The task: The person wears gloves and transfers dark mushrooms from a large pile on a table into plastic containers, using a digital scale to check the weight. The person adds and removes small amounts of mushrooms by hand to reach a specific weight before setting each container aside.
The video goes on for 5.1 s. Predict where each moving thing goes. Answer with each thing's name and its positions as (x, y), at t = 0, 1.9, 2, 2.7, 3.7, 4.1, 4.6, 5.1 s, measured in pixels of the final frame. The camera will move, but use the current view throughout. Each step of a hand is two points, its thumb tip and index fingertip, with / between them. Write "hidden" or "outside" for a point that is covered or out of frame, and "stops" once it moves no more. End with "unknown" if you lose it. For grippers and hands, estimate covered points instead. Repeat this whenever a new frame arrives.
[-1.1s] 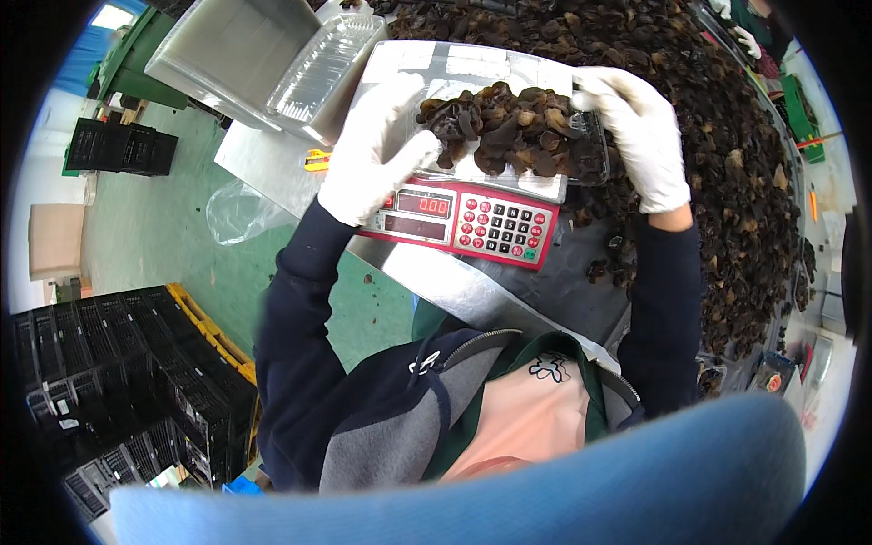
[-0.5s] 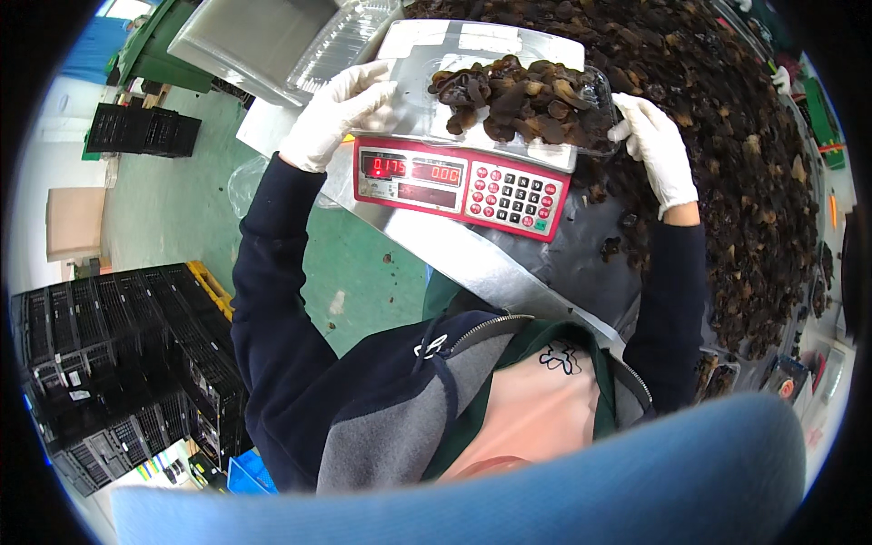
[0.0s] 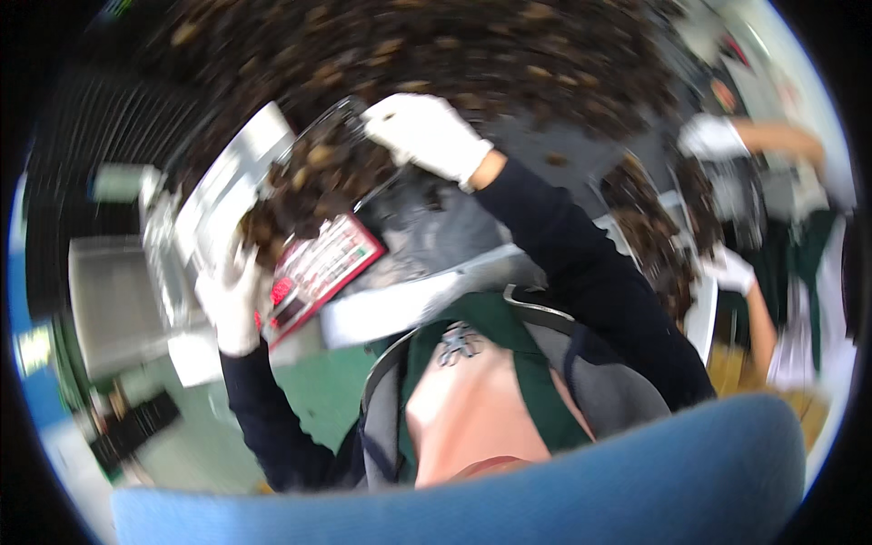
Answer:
clear plastic tray: (311, 184) (647, 202) (650, 200) (664, 202) (676, 190) (682, 184) stops
handful of dark mushrooms: hidden hidden hidden hidden hidden (580, 66) (563, 63) (538, 58)
left hand: (250, 259)/(236, 231) (628, 243)/(631, 231) (631, 242)/(635, 229) (649, 232)/(647, 219) (483, 211)/(475, 178) (436, 233)/(425, 200) (382, 270)/(369, 244) (177, 268)/(176, 275)
right hand: (369, 135)/(368, 124) (697, 255)/(674, 258) (698, 256)/(675, 257) (692, 251)/(682, 261) (624, 62)/(642, 57) (580, 47)/(587, 37) (564, 1)/outside (571, 9)/(585, 3)

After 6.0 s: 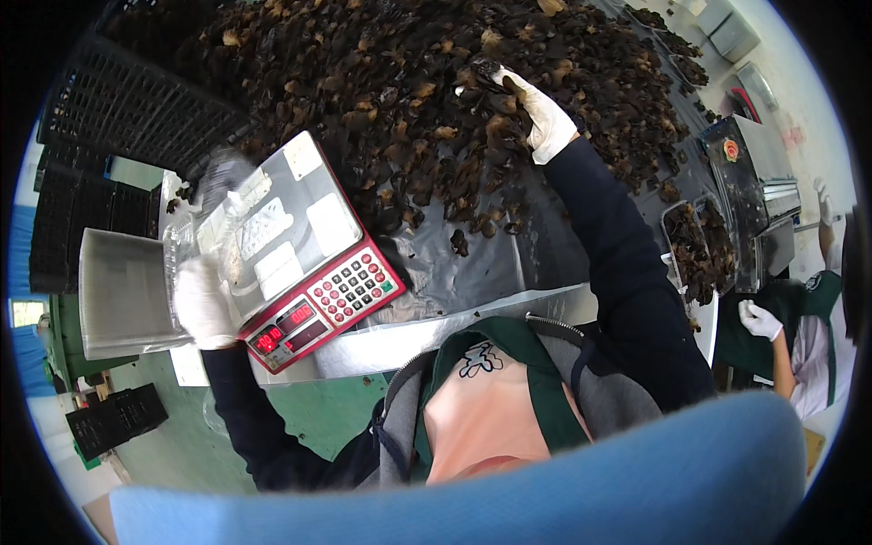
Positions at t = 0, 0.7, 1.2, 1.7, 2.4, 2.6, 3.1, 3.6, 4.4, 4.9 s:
clear plastic tray: (218, 218) (301, 215) (302, 209) (303, 210) (298, 207) (298, 207) (298, 207) (297, 208) (555, 248) (630, 273)
handful of dark mushrooms: (496, 109) (293, 202) (293, 212) (305, 210) (299, 209) (299, 209) (299, 209) (299, 207) (553, 248) (629, 273)
left hand: (211, 264)/(212, 264) (285, 265)/(217, 226) (286, 270)/(230, 227) (287, 252)/(249, 199) (265, 265)/(205, 222) (224, 280)/(171, 254) (217, 284)/(161, 258) (240, 258)/(228, 242) (491, 255)/(482, 211) (541, 224)/(539, 179)
right hand: (503, 75)/(488, 77) (235, 219)/(244, 204) (266, 168)/(266, 160) (332, 228)/(300, 180) (344, 171)/(342, 168) (346, 166)/(342, 154) (344, 196)/(328, 178) (357, 131)/(355, 124) (622, 260)/(621, 240) (666, 317)/(666, 310)

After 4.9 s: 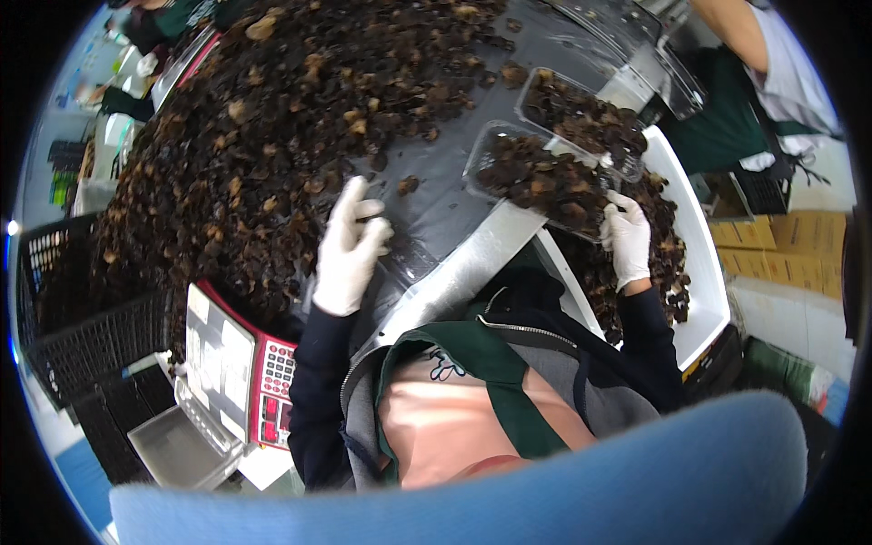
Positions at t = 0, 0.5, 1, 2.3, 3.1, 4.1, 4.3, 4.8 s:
clear plastic tray: (542, 180) (565, 117) (550, 101) stops
clear plastic tray: (204, 416) (204, 416) (199, 405) (198, 409) (204, 416) (208, 363) (219, 338) (217, 325)
handful of dark mushrooms: (542, 180) (564, 118) (552, 101) stops
handful of dark mushrooms: hidden hidden hidden hidden (374, 81) (208, 349) (225, 358) (218, 327)
left hand: (375, 227)/(353, 186) (192, 419)/(181, 424) (215, 415)/(217, 418) (209, 419)/(212, 417) (203, 445)/(208, 447) (235, 381)/(171, 377) (252, 364)/(198, 344) (243, 364)/(192, 347)
right hand: (607, 203)/(606, 194) (637, 144)/(647, 140) (394, 133)/(382, 75) (397, 151)/(379, 90) (367, 88)/(360, 70) (216, 348)/(196, 346) (235, 349)/(198, 358) (177, 290)/(176, 290)

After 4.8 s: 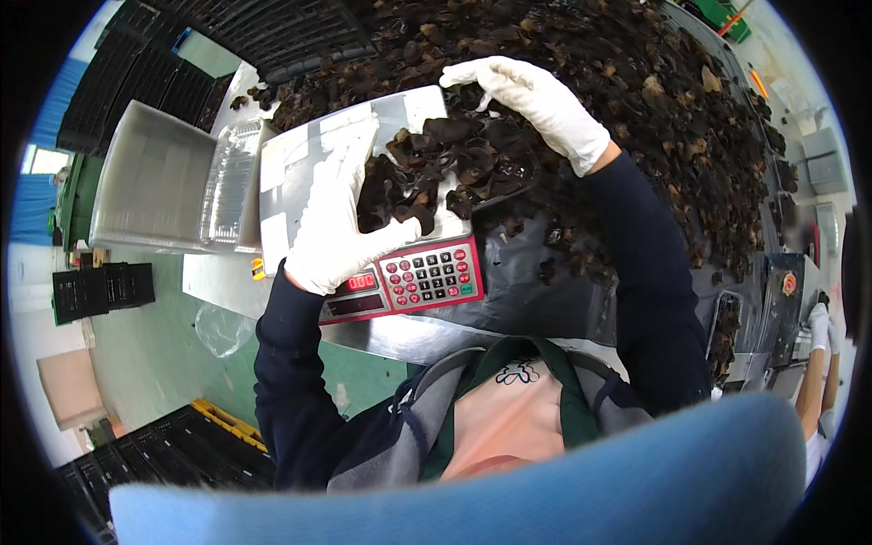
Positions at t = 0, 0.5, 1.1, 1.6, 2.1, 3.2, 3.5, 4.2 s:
clear plastic tray: (450, 166) (453, 170) (437, 172) (433, 173) (431, 172) (444, 168) (426, 170) (440, 174)
handful of dark mushrooms: (443, 166) (450, 170) (424, 176) (432, 171) (417, 177) (448, 168) (417, 175) (435, 178)
left hand: (412, 226)/(373, 133) (426, 222)/(388, 137) (256, 204)/(219, 161) (419, 202)/(388, 137) (400, 220)/(377, 146) (415, 201)/(413, 166) (317, 159)/(314, 134) (358, 172)/(367, 150)
right hand: (477, 87)/(450, 77) (526, 65)/(497, 55) (601, 145)/(591, 141) (482, 196)/(471, 127) (447, 153)/(425, 125) (504, 168)/(508, 142) (497, 160)/(493, 128) (541, 143)/(535, 151)

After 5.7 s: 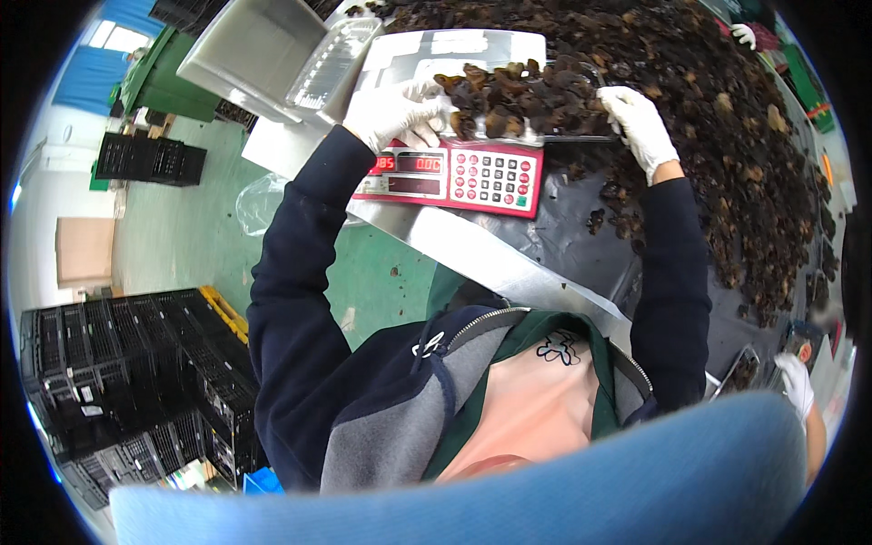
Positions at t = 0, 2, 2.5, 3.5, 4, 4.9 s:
clear plastic tray: (525, 102) (735, 396) (735, 396) hidden hidden hidden
clear plastic tray: (334, 65) (317, 61) (311, 59) (525, 104) (545, 88) (545, 88)
handful of dark mushrooms: (520, 102) (735, 396) (735, 396) hidden hidden hidden
handful of dark mushrooms: hidden hidden (742, 245) (685, 151) (584, 105) (544, 93)
left hand: (443, 103)/(443, 94) (310, 83)/(304, 84) (301, 81)/(299, 83) (449, 128)/(466, 104) (575, 99)/(563, 99) (520, 97)/(518, 86)
right hand: (604, 95)/(598, 96) (742, 264)/(758, 263) (760, 238)/(772, 238) (712, 119)/(695, 100) (581, 53)/(568, 60) (526, 56)/(520, 50)

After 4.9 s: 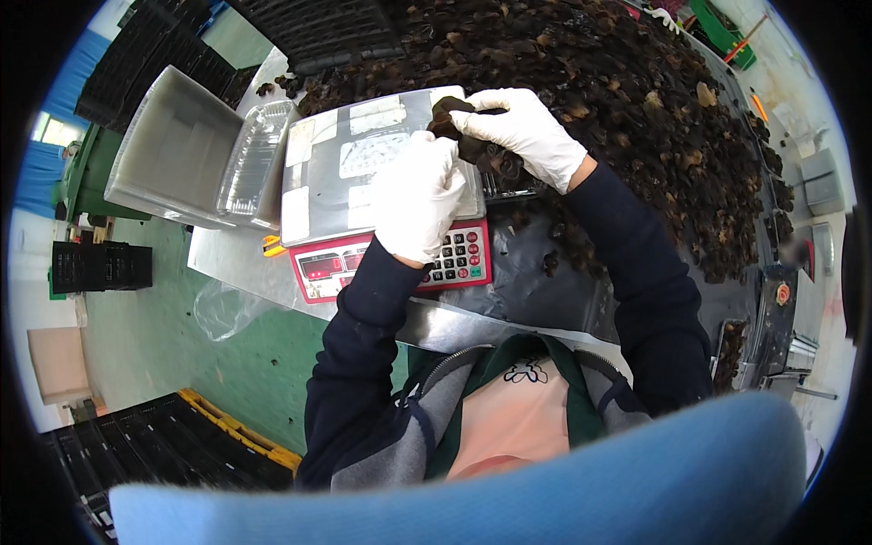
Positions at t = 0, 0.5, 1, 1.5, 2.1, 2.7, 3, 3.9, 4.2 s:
clear plastic tray: (470, 159) (470, 159) (470, 150) (465, 145) (457, 152) (448, 153) stops
handful of dark mushrooms: (477, 147) (431, 171) (474, 160) (441, 151) (435, 157) stops
left hand: (456, 168)/(453, 157) (349, 239)/(339, 240) (454, 211)/(427, 118) (418, 178)/(414, 119) (398, 170)/(374, 101) (361, 179)/(338, 131) (376, 179)/(357, 134) (288, 217)/(244, 186) (274, 228)/(234, 201)
right hand: (456, 122)/(447, 113) (414, 155)/(397, 128) (512, 189)/(512, 132) (484, 181)/(491, 158) (631, 110)/(638, 94) (658, 203)/(643, 191) (692, 350)/(695, 337) (656, 180)/(656, 177) (524, 116)/(521, 109)

